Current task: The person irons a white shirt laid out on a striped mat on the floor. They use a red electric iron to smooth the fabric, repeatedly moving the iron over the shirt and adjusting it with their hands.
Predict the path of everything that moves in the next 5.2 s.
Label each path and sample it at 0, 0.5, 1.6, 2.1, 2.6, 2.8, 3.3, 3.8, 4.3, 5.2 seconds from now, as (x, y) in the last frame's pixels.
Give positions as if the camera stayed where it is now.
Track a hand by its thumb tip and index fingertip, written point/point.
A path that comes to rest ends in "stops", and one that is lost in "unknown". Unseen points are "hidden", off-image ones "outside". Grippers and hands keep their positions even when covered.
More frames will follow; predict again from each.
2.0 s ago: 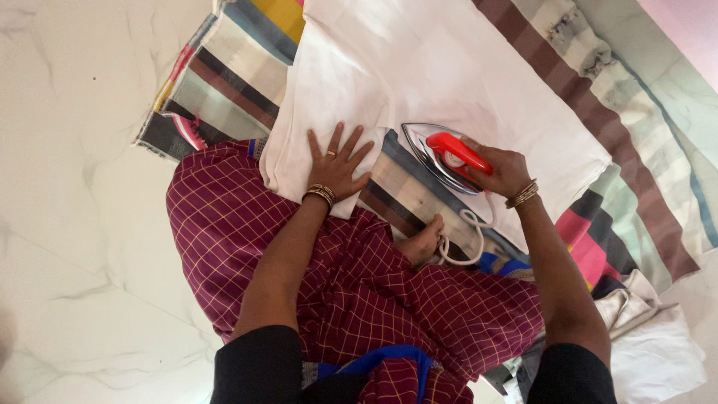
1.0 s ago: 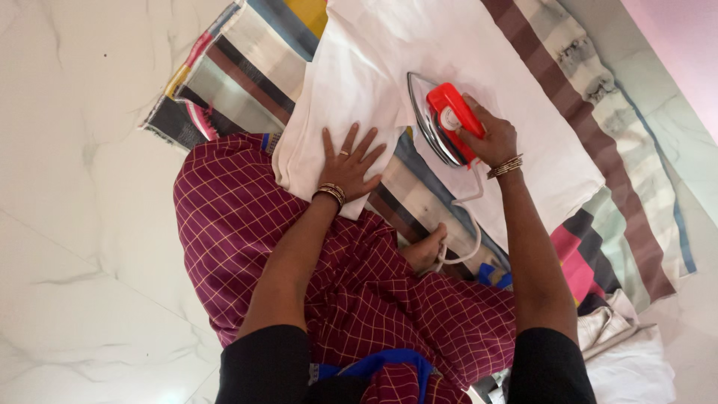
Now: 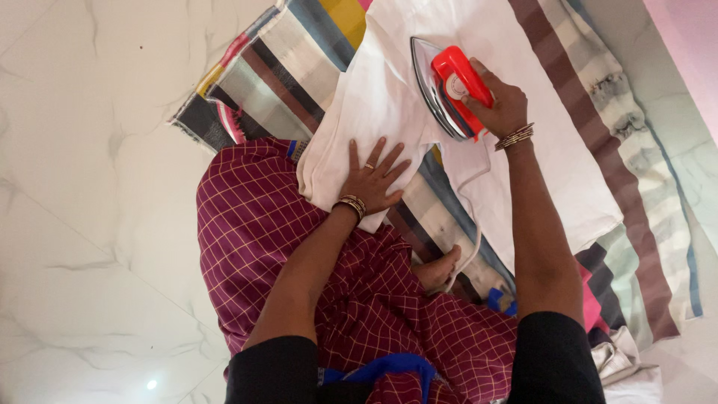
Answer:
red electric iron: (449, 90) (442, 70) (465, 45) (466, 50) (491, 89) (506, 115) (541, 171) (575, 236) (560, 256) (510, 241)
left hand: (402, 193)/(407, 161) (403, 192)/(409, 159) (400, 193)/(407, 161) (399, 196)/(408, 164) (402, 200)/(409, 169) (399, 200)/(406, 169) (385, 196)/(393, 166) (382, 195)/(390, 166) (383, 195)/(390, 166) (363, 188)/(369, 139)
right hand: (464, 97)/(475, 57) (456, 79)/(468, 37) (474, 32)/(497, 18) (483, 32)/(505, 26) (498, 87)/(532, 74) (515, 113)/(544, 105) (539, 174)/(575, 171) (575, 235)/(609, 240) (559, 260)/(598, 255) (511, 253)/(537, 225)

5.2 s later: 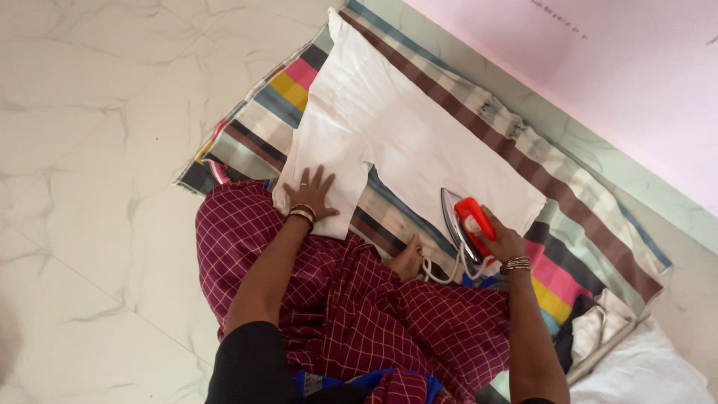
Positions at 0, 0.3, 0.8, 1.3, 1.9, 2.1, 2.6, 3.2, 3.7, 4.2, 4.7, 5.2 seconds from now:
red electric iron: (469, 224) (444, 204) (411, 182) (451, 205) (468, 224) (492, 205) (512, 211) (539, 210) (454, 213) (509, 190) (441, 191) (467, 180)
left hand: (337, 214)/(332, 175) (330, 213)/(332, 169) (329, 211)/(334, 166) (334, 209)/(335, 167) (388, 205)/(389, 179) stops
right hand: (474, 234)/(483, 204) (454, 214)/(460, 184) (421, 190)/(424, 161) (461, 215)/(466, 186) (478, 231)/(488, 205) (499, 213)/(516, 190) (514, 216)/(537, 195) (537, 211)/(567, 196) (464, 223)/(473, 197) (511, 192)/(537, 173) (449, 198)/(457, 172) (468, 180)/(486, 160)

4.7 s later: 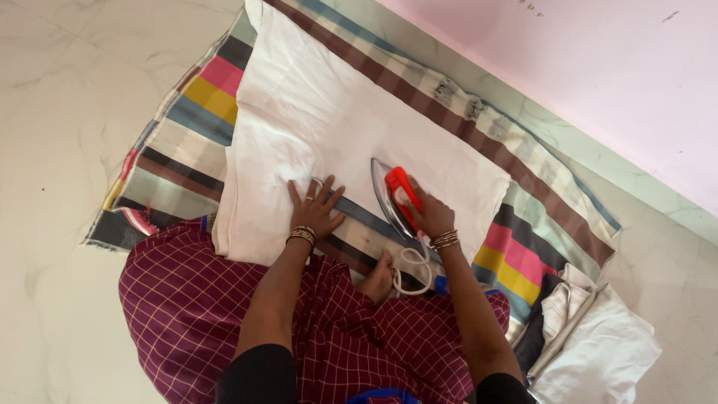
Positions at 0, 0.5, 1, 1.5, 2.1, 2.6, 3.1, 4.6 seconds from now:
red electric iron: (397, 198) (421, 182) (410, 167) (366, 180) (400, 148) (361, 149) (395, 144) (441, 211)
left hand: (345, 215)/(342, 188) (345, 216)/(342, 188) (345, 218)/(342, 188) (346, 217)/(343, 188) (345, 217)/(342, 188) (346, 216)/(342, 187) (346, 213)/(340, 184) outside
right hand: (406, 204)/(411, 177) (423, 183)/(438, 159) (416, 167)/(429, 144) (376, 185)/(379, 156) (404, 145)/(420, 122) (370, 151)/(374, 123) (400, 142)/(417, 120) (444, 207)/(464, 191)

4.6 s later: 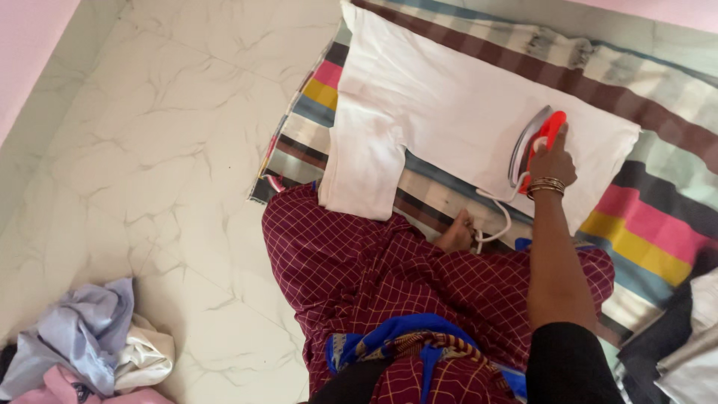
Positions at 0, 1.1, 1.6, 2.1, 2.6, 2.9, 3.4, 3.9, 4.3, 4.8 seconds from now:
red electric iron: (538, 148) (559, 177) (486, 159) (509, 176) (506, 172) (475, 152) (556, 171) (546, 165) (475, 131) (569, 151)
left hand: (292, 284)/(282, 284) (279, 266)/(268, 259) (291, 232)/(278, 223) (396, 173)/(393, 144) (383, 215)/(384, 171) (382, 208)/(384, 164) (384, 207)/(387, 161) (377, 205)/(385, 159) stops
right hand: (542, 142)/(570, 121) (559, 176)/(587, 156) (490, 163)/(505, 143) (512, 180)/(529, 156) (508, 171)/(527, 149) (481, 158)/(490, 133) (553, 171)/(576, 156) (547, 160)/(573, 149) (476, 131)/(490, 113) (574, 151)/(603, 137)

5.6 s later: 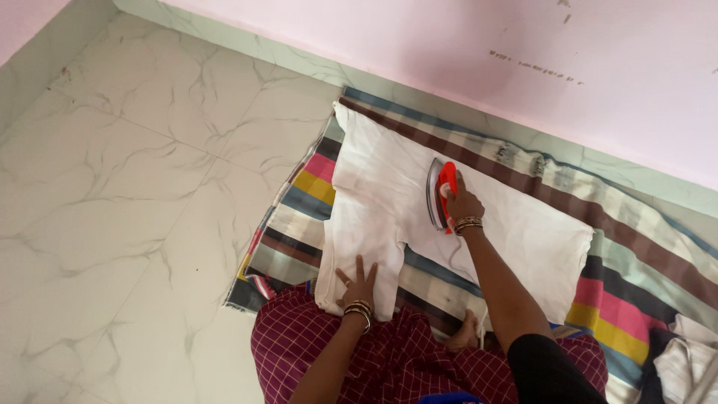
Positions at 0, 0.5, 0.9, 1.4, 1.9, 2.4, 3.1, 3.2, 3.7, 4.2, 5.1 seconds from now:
red electric iron: (443, 194) (400, 198) (368, 207) (372, 149) (458, 201) (542, 248) (561, 254) (562, 264) (510, 276) (504, 267) (424, 218)
left hand: (360, 308)/(376, 260) (354, 306)/(371, 257) (352, 306)/(370, 258) (351, 301)/(370, 255) (363, 306)/(377, 258) (372, 314)/(375, 259) (367, 316)/(367, 260) (366, 317)/(366, 264) (372, 311)/(369, 269) (365, 309)/(366, 275) (338, 272)/(326, 264)
right hand: (446, 191)/(457, 169) (412, 200)/(407, 175) (380, 205)/(370, 183) (378, 149)/(381, 126) (462, 199)/(474, 183) (540, 247)/(560, 236) (559, 252)/(580, 237) (561, 267)/(579, 251) (513, 278)/(520, 256) (510, 268)/(518, 243) (424, 218)/(429, 193)

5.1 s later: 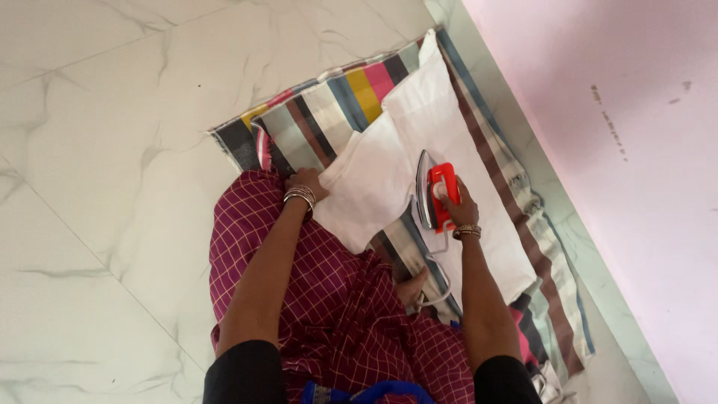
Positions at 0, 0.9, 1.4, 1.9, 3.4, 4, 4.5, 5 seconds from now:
red electric iron: (438, 193) (389, 175) (371, 207) (357, 233) (432, 216) (475, 260) (469, 218) (439, 144)
left hand: (326, 191)/(315, 175) (323, 200)/(315, 189) (315, 183)/(313, 170) (320, 176)/(308, 153) (333, 199)/(334, 172) (380, 214)/(385, 188) (383, 211)/(388, 184) (386, 211)/(390, 184)
right hand: (441, 193)/(457, 175) (394, 180)/(405, 151) (379, 213)/(387, 183) (363, 246)/(361, 215) (435, 218)/(452, 210) (482, 255)/(501, 251) (474, 218)/(491, 202) (448, 147)/(459, 123)

